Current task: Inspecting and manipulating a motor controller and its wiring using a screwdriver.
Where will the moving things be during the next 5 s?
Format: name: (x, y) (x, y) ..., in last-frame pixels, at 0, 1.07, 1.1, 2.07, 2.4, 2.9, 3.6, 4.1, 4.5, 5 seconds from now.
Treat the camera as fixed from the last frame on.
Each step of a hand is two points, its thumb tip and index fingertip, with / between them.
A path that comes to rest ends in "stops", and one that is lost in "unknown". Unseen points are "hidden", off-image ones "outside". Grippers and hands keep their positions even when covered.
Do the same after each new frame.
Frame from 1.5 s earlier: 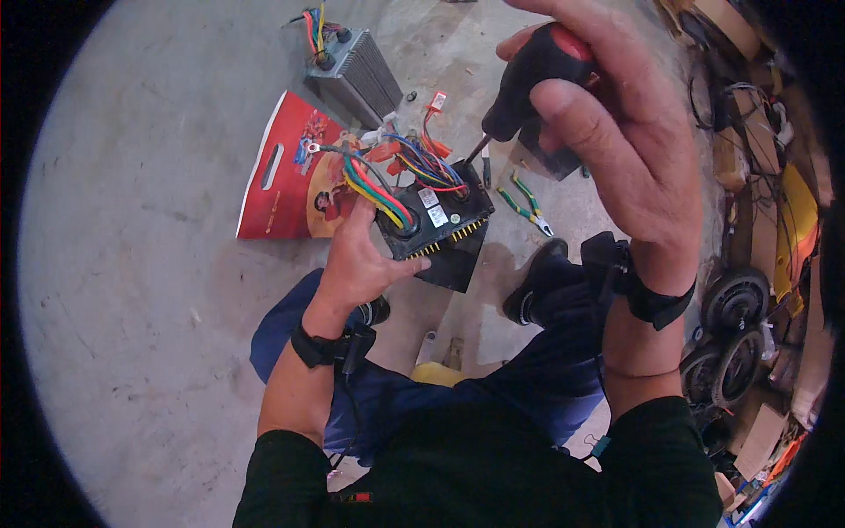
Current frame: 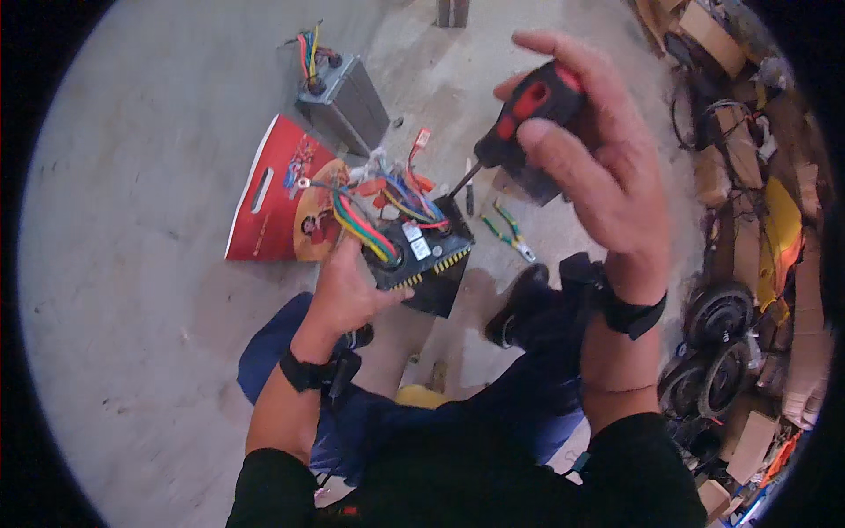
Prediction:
red and black screwdriver: (518, 125) (500, 135) (501, 136) (512, 129) (506, 140) (499, 140) (512, 124) (512, 142) (515, 121) (548, 146)
left hand: (409, 293)/(380, 223) (412, 290)/(382, 207) (412, 291)/(383, 207) (411, 289)/(382, 201) (408, 287)/(380, 219) (407, 286)/(378, 218) stops
right hand: (523, 135)/(524, 48) (506, 148)/(509, 72) (503, 148)/(509, 75) (502, 144)/(516, 85) (533, 132)/(523, 67) (496, 120)/(520, 66) (483, 125)/(536, 80) (507, 172)/(509, 89) (477, 132)/(529, 98) (533, 105)/(566, 72)

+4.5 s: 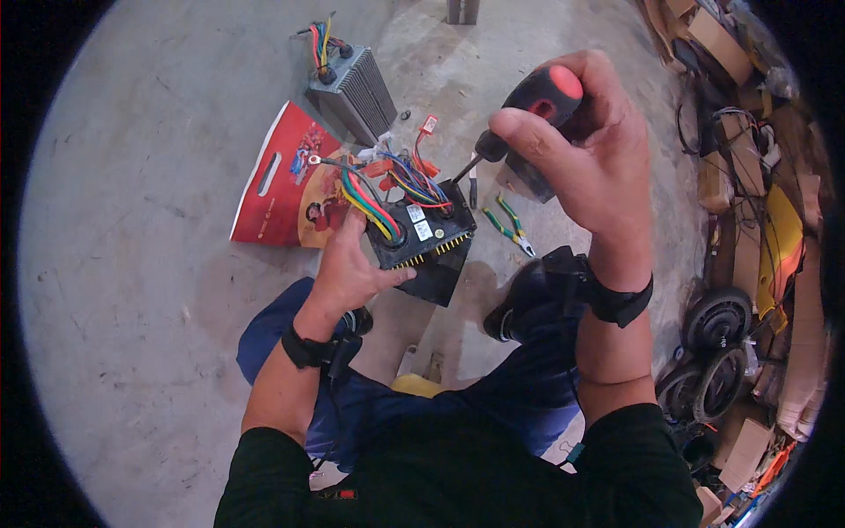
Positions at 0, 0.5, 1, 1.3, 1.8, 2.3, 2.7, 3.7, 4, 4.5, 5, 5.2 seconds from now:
red and black screwdriver: (522, 111) (552, 135) (534, 140) (531, 142) (530, 140) (522, 159) (524, 154) (534, 152) (539, 138) (525, 152) stops
right hand: (485, 119)/(535, 91) (539, 95)/(570, 68) (541, 108)/(559, 86) (537, 112)/(552, 91) (541, 115)/(552, 91) (512, 181)/(518, 100) (527, 151)/(525, 81) (548, 166)/(545, 92) (538, 156)/(551, 98) (531, 171)/(544, 93) (519, 178)/(525, 86) (511, 171)/(533, 94)

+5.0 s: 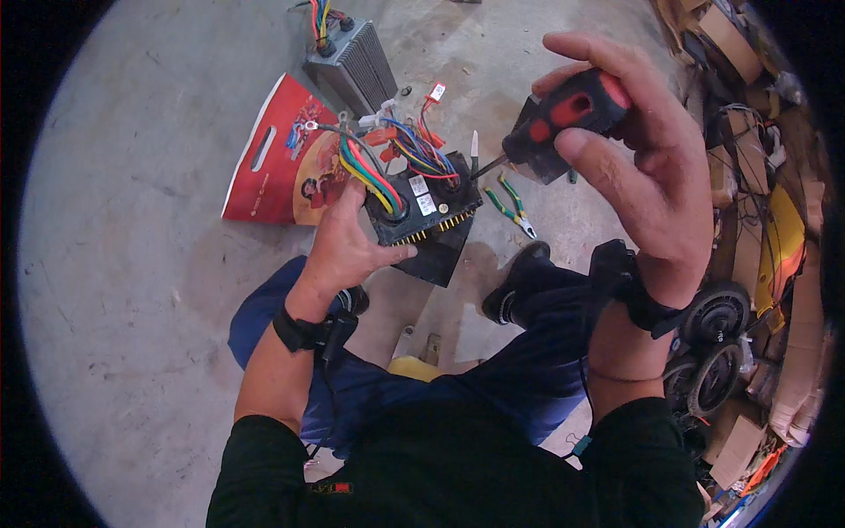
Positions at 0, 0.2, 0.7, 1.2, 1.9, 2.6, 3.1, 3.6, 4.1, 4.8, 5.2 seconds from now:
red and black screwdriver: (549, 124) (546, 125) (555, 123) (555, 115) (577, 144) (558, 143) (560, 155) (560, 142) (560, 146) stops
right hand: (543, 147)/(550, 50) (531, 141)/(556, 62) (561, 142)/(563, 51) (527, 132)/(556, 75) (594, 134)/(612, 84) (556, 130)/(582, 82) (562, 172)/(566, 78) (521, 143)/(536, 68) (549, 167)/(576, 105) (561, 164)/(589, 93) (556, 180)/(562, 81)

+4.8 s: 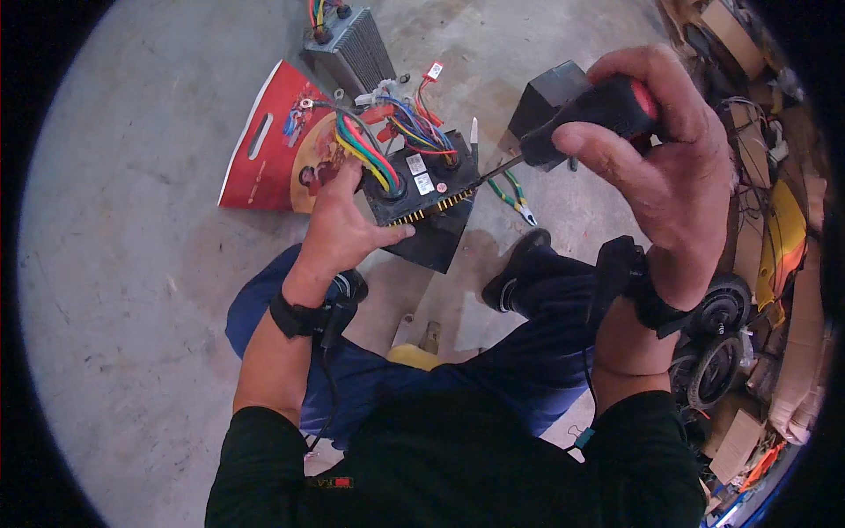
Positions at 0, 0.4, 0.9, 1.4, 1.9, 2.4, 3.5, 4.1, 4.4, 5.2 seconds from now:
red and black screwdriver: (568, 124) (566, 127) (574, 114) (567, 129) (564, 130) (564, 128) (558, 119) (493, 119) (456, 120) (424, 123)
black motor controller with colored wires: (421, 182) (422, 183) (422, 182) (421, 183) (423, 183) (421, 183) (424, 179) (441, 169) stops
left hand: (408, 229)/(377, 161) (408, 229)/(377, 164) (407, 229)/(377, 167) (404, 228)/(375, 167) (406, 231)/(378, 165) (406, 229)/(371, 152) (411, 224)/(378, 149) (444, 218)/(397, 141) stops
right hand: (566, 144)/(594, 72) (562, 159)/(567, 58) (555, 132)/(578, 67) (576, 139)/(599, 71) (588, 151)/(582, 64) (569, 159)/(578, 68) (571, 100)/(586, 59) (569, 105)/(584, 23) (494, 119)/(523, 24) (447, 124)/(477, 29)

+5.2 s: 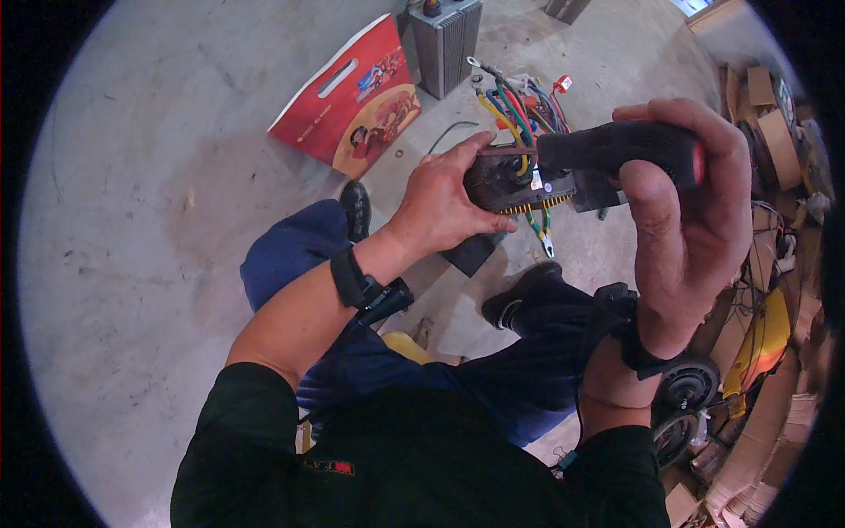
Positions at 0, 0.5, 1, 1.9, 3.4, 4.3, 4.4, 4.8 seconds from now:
red and black screwdriver: (594, 150) (598, 148) (596, 150) (597, 152) (567, 138) (546, 139) (552, 146) (547, 149)
black motor controller with colored wires: (519, 180) (519, 179) (520, 179) (518, 181) (506, 190) (511, 195) stops
left hand: (509, 229)/(488, 135) (509, 228)/(492, 132) (509, 227)/(494, 128) (506, 228)/(493, 132) (492, 238)/(484, 155) stops
right hand: (626, 166)/(658, 103) (627, 159)/(665, 101) (630, 167)/(662, 102) (651, 186)/(660, 99) (550, 170)/(593, 75) (555, 181)/(581, 45) (570, 192)/(592, 52) (529, 185)/(589, 76)

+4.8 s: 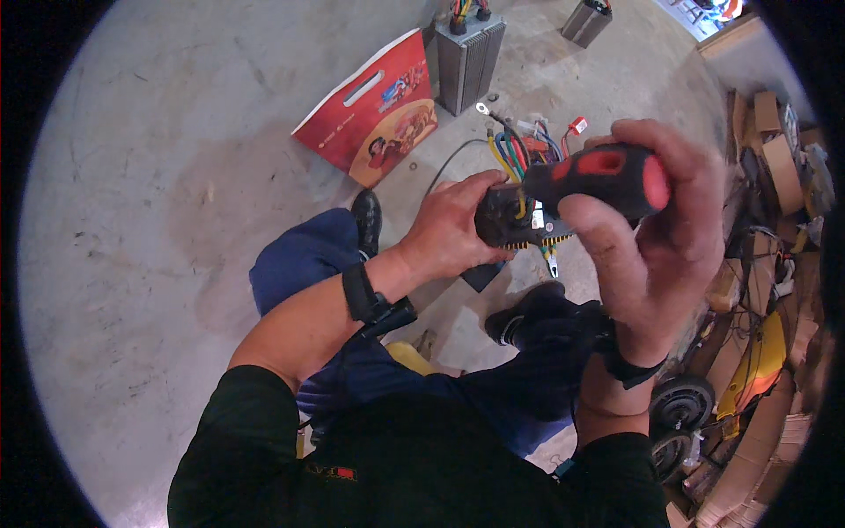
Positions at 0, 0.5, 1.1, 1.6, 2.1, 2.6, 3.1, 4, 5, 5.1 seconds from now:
red and black screwdriver: (576, 178) (566, 197) (567, 199) (578, 198) (626, 202) (620, 202) (619, 203) (593, 220) (581, 216) (581, 217)
black motor controller with colored wires: (526, 218) (492, 222) (489, 220) (493, 219) (530, 212) (533, 206) stops
left hand: (505, 254)/(503, 178) (502, 245)/(503, 198) (507, 254)/(503, 192) (504, 255)/(495, 187) (508, 250)/(500, 174) (515, 248)/(506, 167) stops
right hand: (558, 210)/(616, 116) (556, 242)/(571, 136) (535, 242)/(579, 126) (527, 224)/(602, 156) (678, 207)/(671, 160) (677, 210)/(669, 160) (681, 217)/(673, 160) (615, 271)/(649, 159) (559, 278)/(622, 162) (555, 267)/(626, 156)

